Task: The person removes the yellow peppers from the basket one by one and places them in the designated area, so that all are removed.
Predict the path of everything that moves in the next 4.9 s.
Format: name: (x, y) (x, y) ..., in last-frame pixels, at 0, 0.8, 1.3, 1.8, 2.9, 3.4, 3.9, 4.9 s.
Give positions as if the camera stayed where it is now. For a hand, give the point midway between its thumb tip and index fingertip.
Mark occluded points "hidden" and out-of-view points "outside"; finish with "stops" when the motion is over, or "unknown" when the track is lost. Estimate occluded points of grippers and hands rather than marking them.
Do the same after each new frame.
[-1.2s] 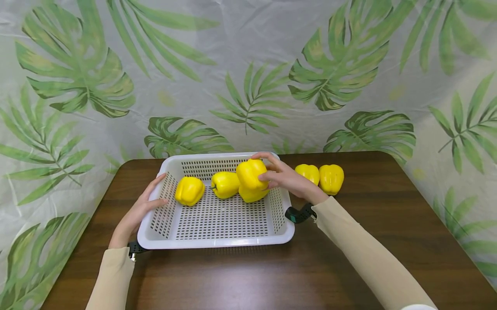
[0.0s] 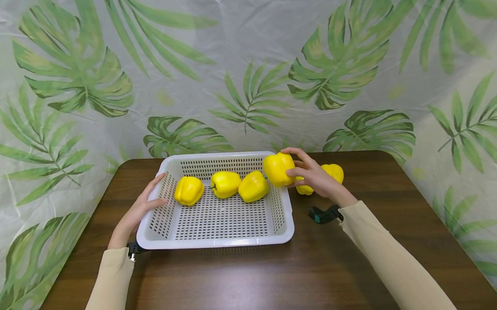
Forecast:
yellow bell pepper: (279, 170) (297, 169) (309, 169) (322, 167) (348, 169) (357, 171) (360, 174) (356, 180)
right hand: (287, 161) (305, 160) (317, 160) (330, 159) (355, 159) (364, 162) (368, 166) (363, 169)

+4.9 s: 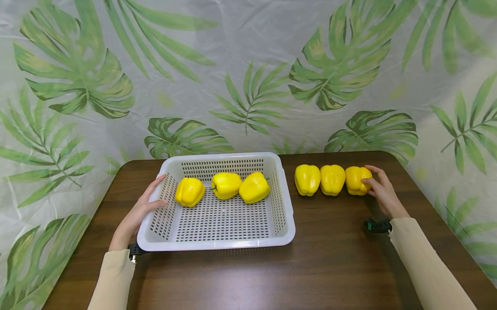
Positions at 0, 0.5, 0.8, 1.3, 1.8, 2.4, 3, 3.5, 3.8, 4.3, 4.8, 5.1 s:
right hand: (364, 170) (365, 171) (370, 170) (373, 166) (358, 163) (332, 162) (310, 160) (294, 154) (283, 151) (264, 152) (248, 160) (241, 164)

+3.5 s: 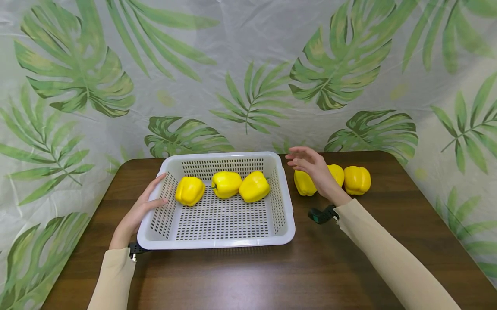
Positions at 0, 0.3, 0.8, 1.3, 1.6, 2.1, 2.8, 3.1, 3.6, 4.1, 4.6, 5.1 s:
right hand: (294, 154) (283, 151) (264, 152) (248, 160) (241, 163) (234, 167) (226, 178) (225, 181) (221, 183) (218, 187) (219, 183) (224, 174)

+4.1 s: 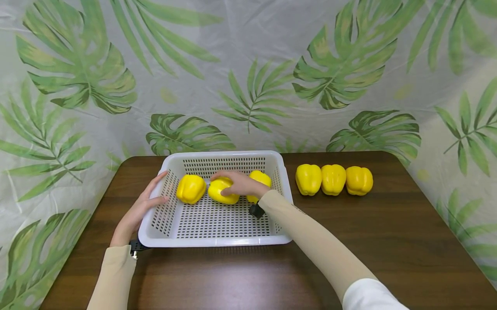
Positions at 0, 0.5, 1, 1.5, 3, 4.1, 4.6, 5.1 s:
yellow bell pepper: (224, 190) (223, 188) (226, 180) (231, 178) (267, 168) (294, 167) (305, 170) (313, 177)
right hand: (220, 186) (221, 181) (226, 173) (232, 169) (270, 158) (298, 156) (310, 159) (318, 167)

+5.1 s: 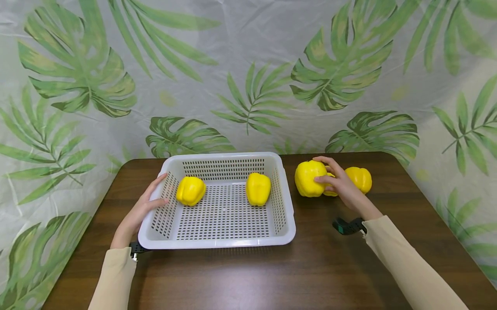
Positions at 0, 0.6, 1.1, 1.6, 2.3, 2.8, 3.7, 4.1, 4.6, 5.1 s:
yellow bell pepper: (311, 178) (317, 186) (317, 195) (316, 206) (317, 213) stops
right hand: (316, 168) (321, 175) (323, 184) (322, 195) (323, 202) (323, 201) (324, 185) (314, 178) (298, 172) (282, 169)

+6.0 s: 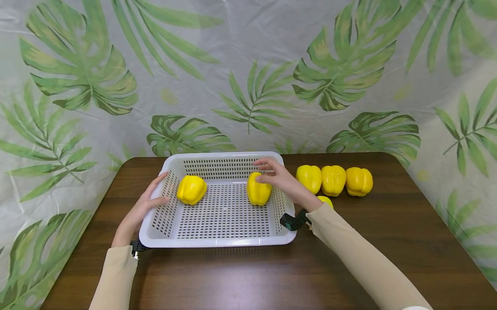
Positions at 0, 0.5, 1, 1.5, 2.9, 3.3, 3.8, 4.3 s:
yellow bell pepper: (259, 189) (258, 189) (255, 188) (254, 188) (246, 187) (246, 185) (248, 183) (251, 180)
right hand: (259, 171) (255, 173) (253, 177) (252, 180) (248, 177) (249, 175) (252, 173) (256, 170)

